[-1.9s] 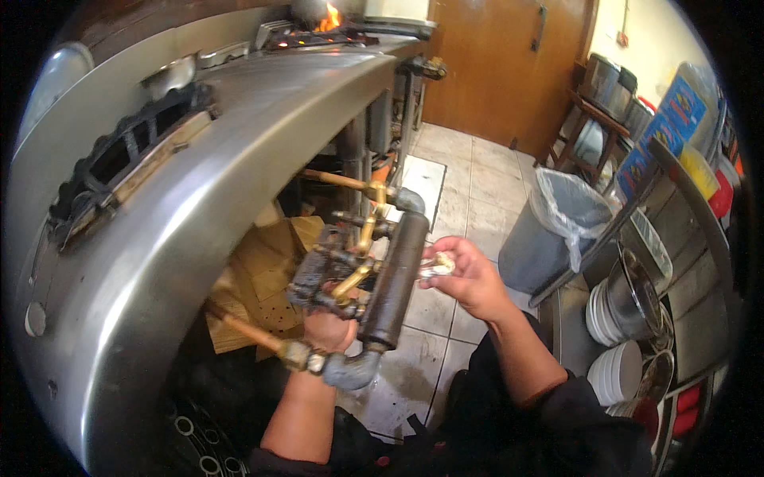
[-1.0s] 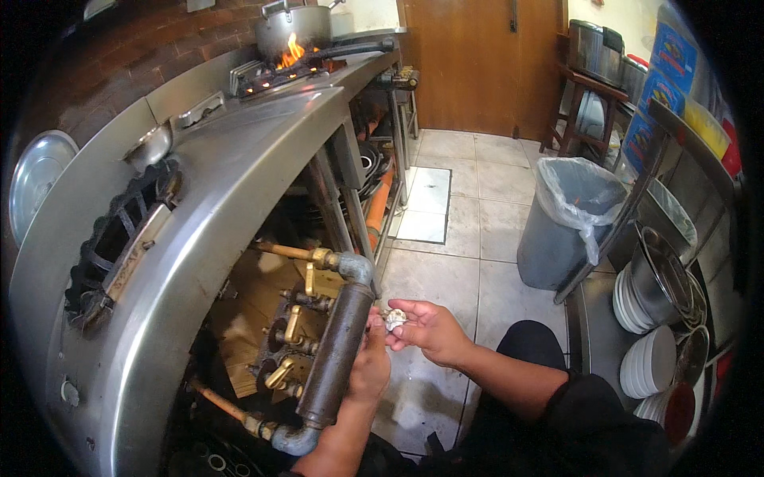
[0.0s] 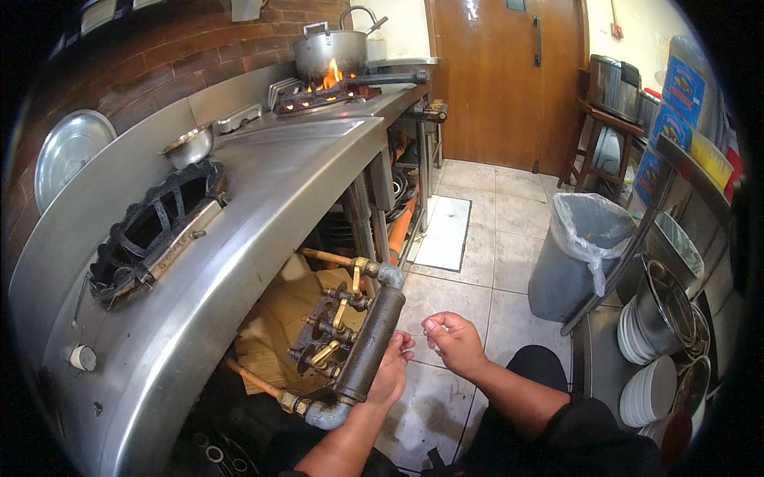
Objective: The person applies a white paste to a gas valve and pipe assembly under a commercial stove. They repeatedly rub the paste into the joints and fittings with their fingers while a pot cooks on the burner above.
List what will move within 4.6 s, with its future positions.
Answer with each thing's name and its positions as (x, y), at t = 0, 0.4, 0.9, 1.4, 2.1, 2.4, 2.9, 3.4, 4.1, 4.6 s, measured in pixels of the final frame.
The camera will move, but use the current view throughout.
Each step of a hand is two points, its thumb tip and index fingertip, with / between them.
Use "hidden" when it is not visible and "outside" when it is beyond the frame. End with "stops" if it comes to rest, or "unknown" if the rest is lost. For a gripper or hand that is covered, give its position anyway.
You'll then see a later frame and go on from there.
crumpled white tissue wad: (439, 328) (436, 335) (432, 344) (433, 342) hidden hidden hidden hidden hidden hidden
thin metal wire: (411, 341) (409, 337) (408, 349) (375, 340) (297, 313) (293, 311) hidden hidden (311, 341) (305, 336)
left hand: (395, 336)/(399, 334) (398, 339)/(402, 337) (414, 353)/(409, 349) (398, 348)/(391, 346) (282, 319)/(284, 308) (265, 310)/(276, 293) (231, 331)/(264, 300) (244, 327)/(256, 305) (298, 347)/(297, 338) (294, 336)/(294, 329)
right hand: (424, 328)/(421, 329) (419, 333)/(415, 332) (416, 347)/(420, 345) (415, 343)/(418, 341) (346, 358)/(349, 343) (341, 357)/(365, 358) stops

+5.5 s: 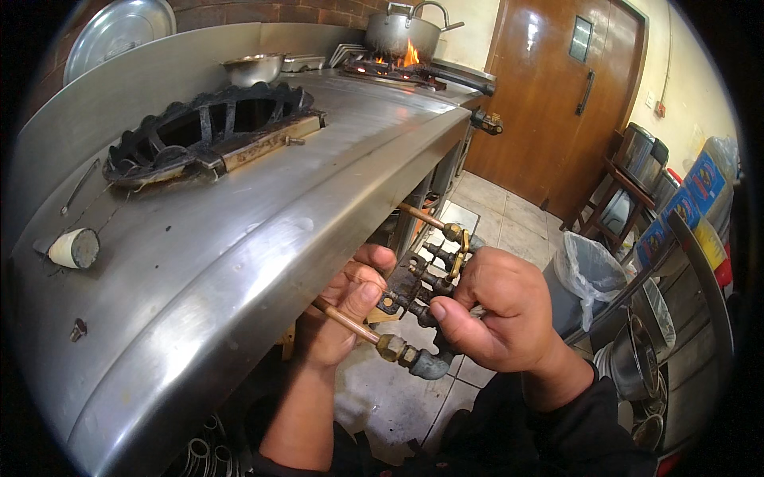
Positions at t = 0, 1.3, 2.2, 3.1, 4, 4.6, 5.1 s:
crumpled white tissue wad: hidden hidden (450, 302) (469, 298) (498, 311) stops
thin metal wire: (386, 292) (376, 285) hidden hidden (376, 244) hidden hidden
left hand: (373, 286)/(377, 280) (360, 285)/(369, 273) (424, 301)/(424, 292) (392, 299)/(396, 295) (354, 242)/(357, 224) (291, 267)/(333, 237) (303, 264)/(334, 239)
right hand: (436, 311)/(464, 316) (441, 309)/(467, 311) (455, 317)/(446, 290) (464, 303)/(458, 296) (478, 317)/(482, 290) stops

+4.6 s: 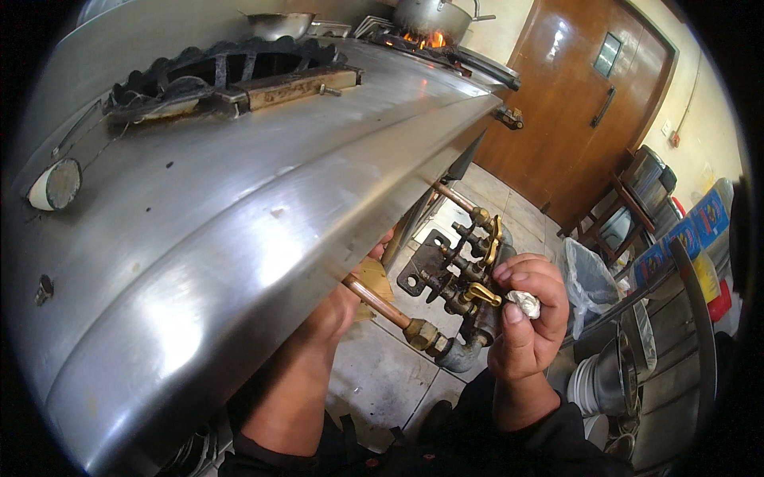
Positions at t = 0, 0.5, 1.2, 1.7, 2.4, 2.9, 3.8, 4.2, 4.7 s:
left hand: (313, 229)/(358, 202) (325, 228)/(357, 205) (335, 227)/(351, 204) (323, 225)/(348, 210) (360, 245)/(380, 240) (382, 265)/(387, 253) (385, 263)/(387, 252) stops

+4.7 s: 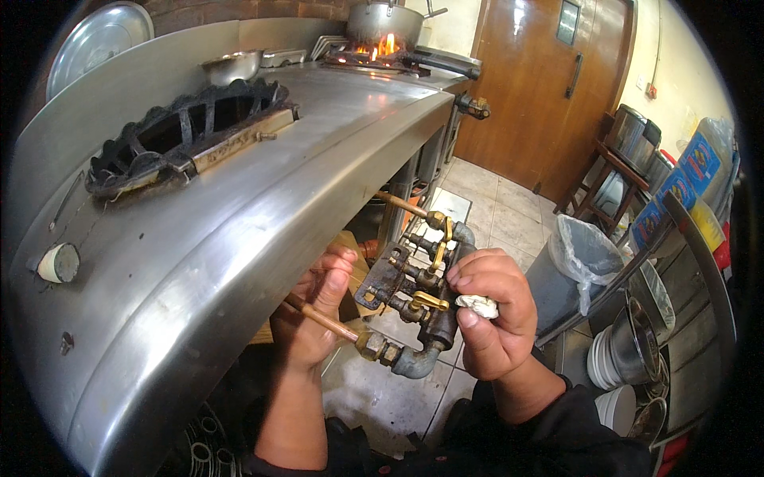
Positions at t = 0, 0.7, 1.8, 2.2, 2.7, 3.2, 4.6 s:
crumpled white tissue wad: hidden hidden (489, 293) (477, 289) (483, 277) (485, 270) (446, 281)
brass valve lever: (431, 301) (431, 301) (431, 301) (438, 290) (406, 293) (391, 294) (391, 294)
left hand: (344, 279)/(347, 269) (310, 274)/(323, 259) (280, 293)/(321, 239) (270, 287)/(319, 242) (279, 271)/(304, 236) (354, 285)/(359, 271) (397, 293)/(398, 294)

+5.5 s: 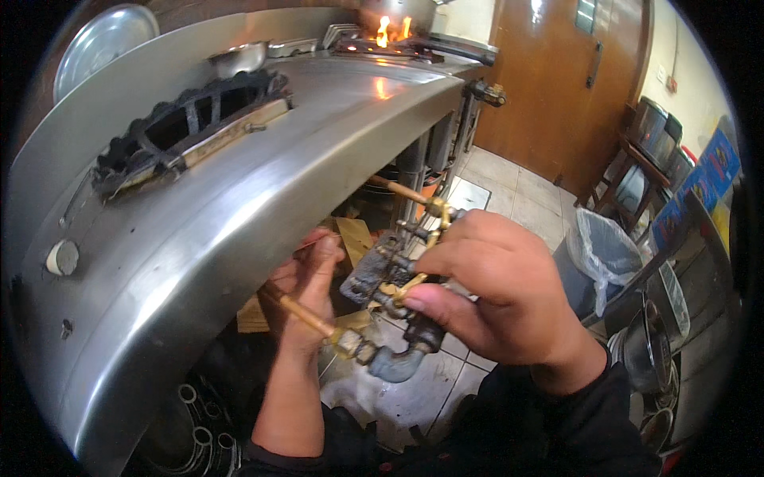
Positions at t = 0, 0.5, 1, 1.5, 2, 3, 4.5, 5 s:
thin metal wire: (309, 244) hidden hidden hidden hidden (360, 275) (346, 272) (353, 276)
left hand: (325, 240)/(319, 230) (351, 237)/(350, 225) (258, 250)/(304, 223) (299, 243)/(306, 221) (299, 248)/(306, 225) (316, 258)/(319, 240) (339, 275)/(344, 263) (342, 271)/(345, 263)
right hand: (421, 298)/(430, 273) (412, 304)/(443, 311) stops

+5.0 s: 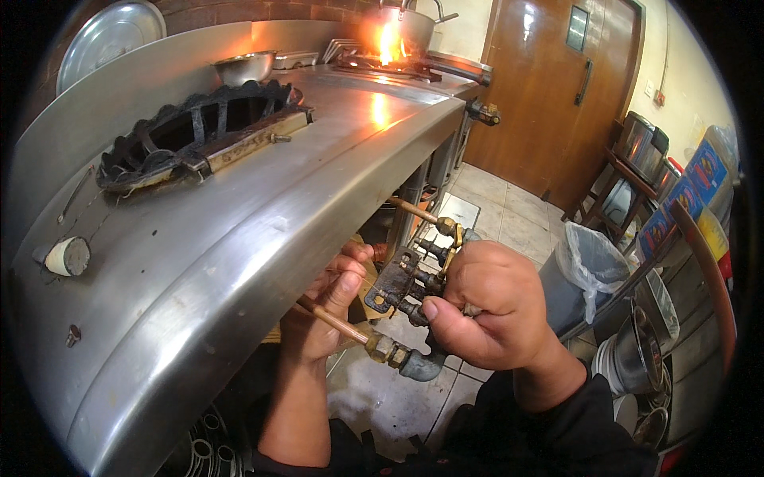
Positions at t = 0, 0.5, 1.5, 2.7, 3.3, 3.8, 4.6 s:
brass valve lever: hidden hidden hidden hidden (434, 297) (434, 297) (353, 274)
left hand: (359, 281)/(362, 274) (360, 280)/(363, 273) (362, 277)/(368, 276) (327, 270)/(337, 253) (279, 277)/(323, 227) (279, 264)/(321, 233) (427, 295)/(428, 293)

